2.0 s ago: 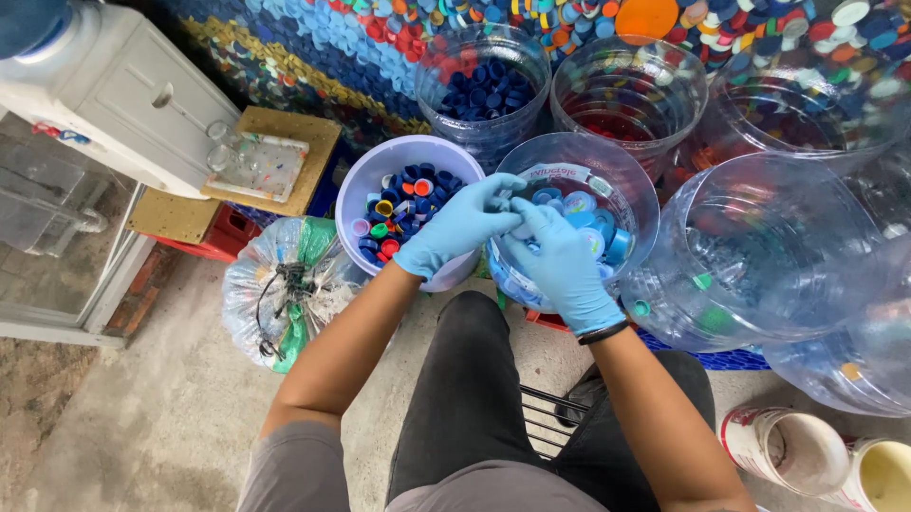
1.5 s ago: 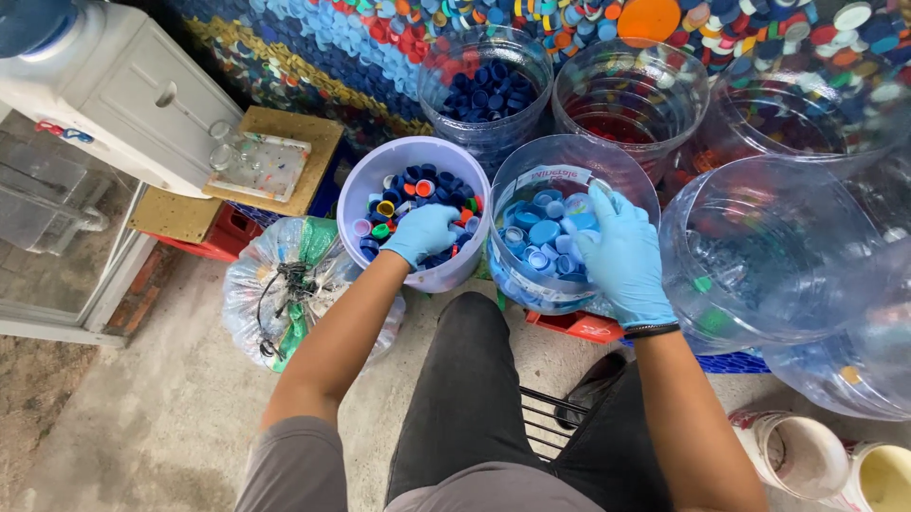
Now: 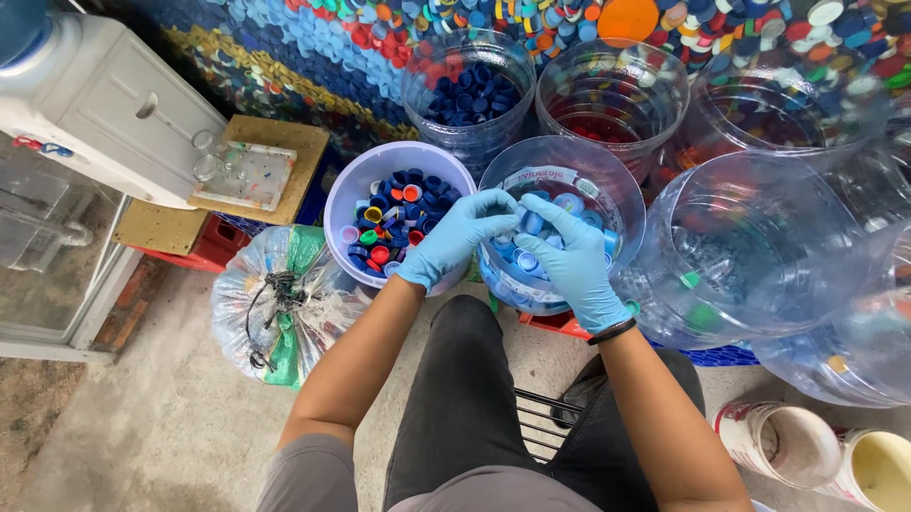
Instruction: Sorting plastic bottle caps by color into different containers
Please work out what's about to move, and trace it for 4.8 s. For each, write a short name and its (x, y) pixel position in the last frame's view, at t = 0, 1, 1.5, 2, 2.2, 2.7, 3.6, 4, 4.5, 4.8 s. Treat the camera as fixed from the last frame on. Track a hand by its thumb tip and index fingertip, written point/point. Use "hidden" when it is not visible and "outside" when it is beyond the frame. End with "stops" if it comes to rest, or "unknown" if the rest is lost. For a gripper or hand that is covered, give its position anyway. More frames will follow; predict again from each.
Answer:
dark blue bottle cap: hidden hidden hidden (422, 229) (418, 226) (438, 95) hidden hidden hidden hidden
left hand: (526, 220)/(524, 208) (439, 262)/(443, 238) (442, 252)/(450, 230) (441, 242)/(449, 219) (434, 240)/(440, 212) (440, 108)/(434, 88) (429, 225)/(435, 217) (421, 225)/(431, 212) (429, 229)/(435, 219) (421, 231)/(423, 216)
right hand: (513, 240)/(528, 200) (570, 229)/(580, 190) (569, 234)/(579, 199) (570, 242)/(577, 211) (571, 241)/(577, 209) (571, 242)/(578, 215) (562, 243)/(565, 224) stops

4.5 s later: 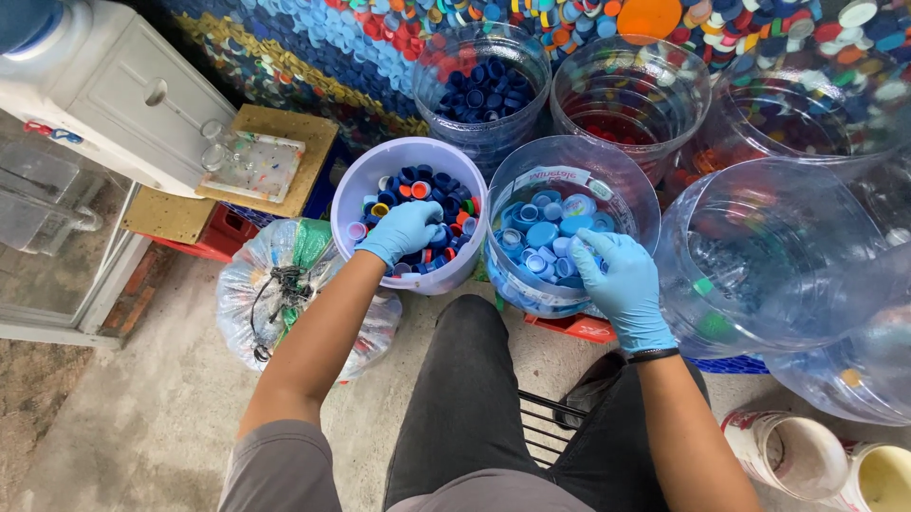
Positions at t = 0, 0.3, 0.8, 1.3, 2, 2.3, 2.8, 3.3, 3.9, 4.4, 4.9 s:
dark blue bottle cap: hidden (425, 214) (440, 100) hidden hidden hidden hidden hidden hidden hidden hidden
left hand: (437, 228)/(443, 217) (429, 230)/(431, 215) (453, 114)/(450, 107) (442, 203)/(447, 201) (441, 205)/(440, 207) (551, 223)/(542, 207) (520, 185)/(519, 172) (444, 242)/(447, 225) (449, 180)/(459, 167) (462, 110)/(473, 84) (440, 214)/(443, 176)
right hand: (573, 249)/(579, 231) (573, 246)/(578, 229) (575, 248)/(579, 230) (574, 249)/(576, 228) (573, 249)/(578, 227) (571, 255)/(593, 211) (589, 238)/(614, 196) (587, 243)/(599, 207) (587, 242)/(595, 210) (584, 243)/(592, 217) (583, 243)/(589, 215)

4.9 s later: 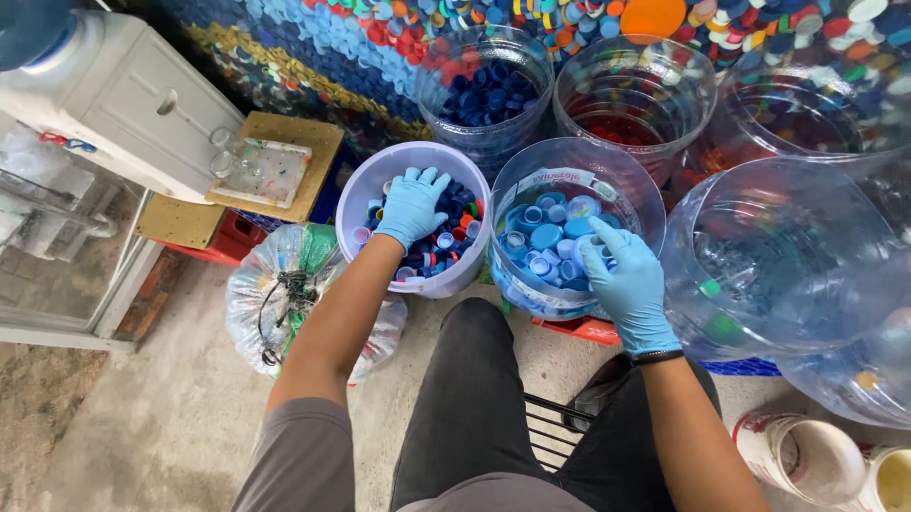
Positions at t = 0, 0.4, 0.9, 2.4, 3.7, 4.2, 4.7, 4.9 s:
left hand: (444, 217)/(447, 179) (446, 224)/(467, 195) (447, 212)/(467, 199) (464, 79)/(438, 57) (470, 105)/(455, 59) (444, 219)/(444, 218) (537, 212)/(532, 210) (524, 222)/(530, 207)
right hand: (586, 245)/(592, 217) (588, 246)/(592, 217) (587, 242)/(592, 215) (589, 246)/(594, 220) (588, 246)/(595, 219) (585, 247)/(591, 219) (604, 248)/(610, 221) (598, 267)/(601, 255)

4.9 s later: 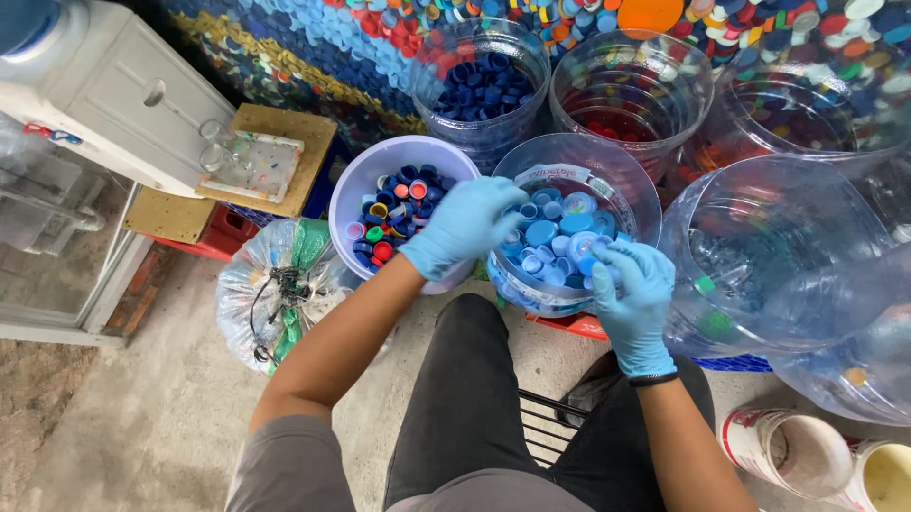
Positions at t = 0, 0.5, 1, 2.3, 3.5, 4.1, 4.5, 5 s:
left hand: (521, 218)/(527, 202) (430, 245)/(437, 219) (441, 222)/(446, 214) (514, 235)/(515, 235) (442, 137)/(431, 134) (441, 195)/(442, 187) (425, 219)/(436, 196) (425, 214)/(434, 196)
right hand: (595, 263)/(597, 251) (502, 298)/(503, 285) (463, 288)/(464, 260) (510, 233)/(518, 207) (576, 255)/(582, 233) (572, 260)/(578, 244) (557, 287)/(576, 277) (557, 289)/(579, 284)

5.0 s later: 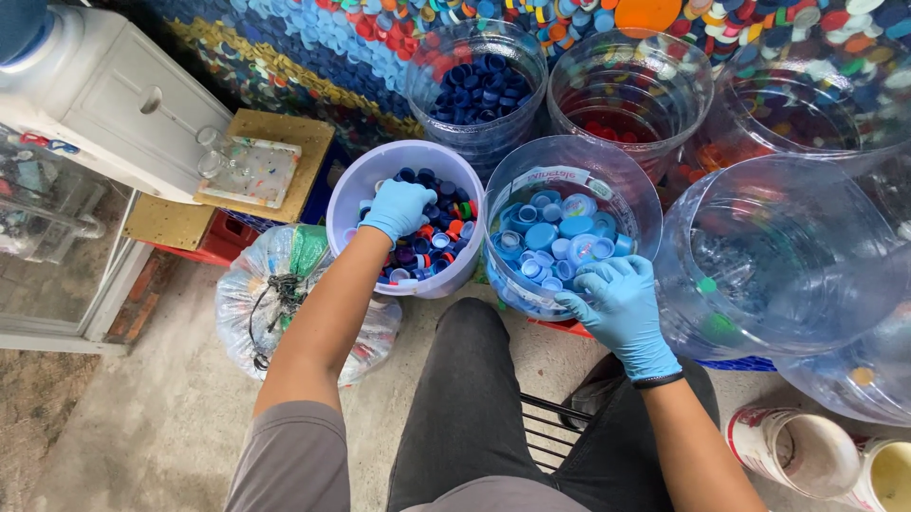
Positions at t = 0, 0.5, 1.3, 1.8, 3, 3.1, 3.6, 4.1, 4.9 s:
left hand: (423, 218)/(432, 199) (433, 211)/(429, 193) (441, 45)/(408, 43) (442, 218)/(449, 205) (464, 104)/(453, 108) (469, 106)/(463, 74) (435, 202)/(427, 186) (424, 197)/(423, 200) (425, 195)/(424, 196)

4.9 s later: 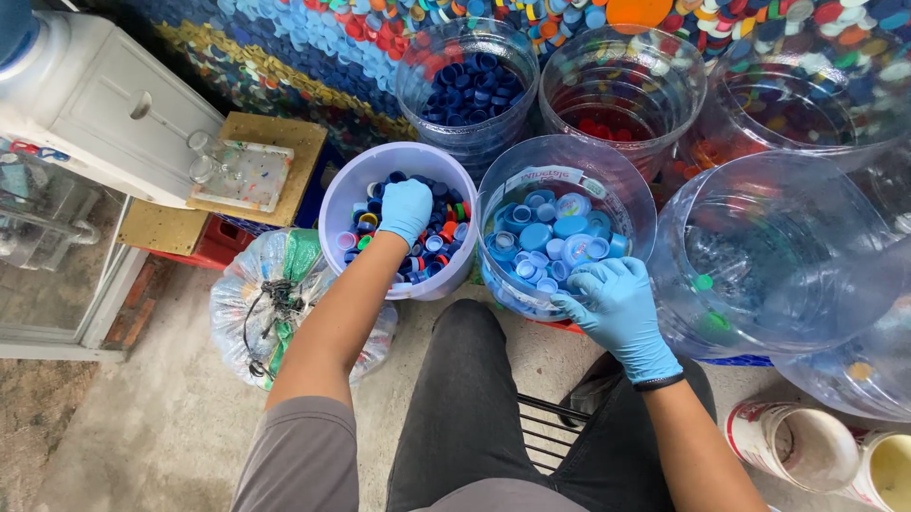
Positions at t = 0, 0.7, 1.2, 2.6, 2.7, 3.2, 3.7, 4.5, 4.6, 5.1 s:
left hand: (419, 196)/(418, 197) (431, 198)/(424, 201) (467, 200)/(464, 209) (418, 259)/(415, 253) (416, 263)/(411, 256) (414, 244)/(415, 237) (435, 243)/(434, 237) (434, 248)/(434, 239) (435, 247)/(434, 238) (493, 223)/(489, 212)
right hand: (555, 294)/(572, 288) (553, 295)/(571, 287) (519, 264)/(531, 217) (576, 239)/(588, 200) (574, 251)/(585, 215) (566, 265)/(572, 237) (561, 270)/(566, 238) (566, 271)/(571, 239) (566, 271)/(570, 240) (519, 276)/(535, 223)

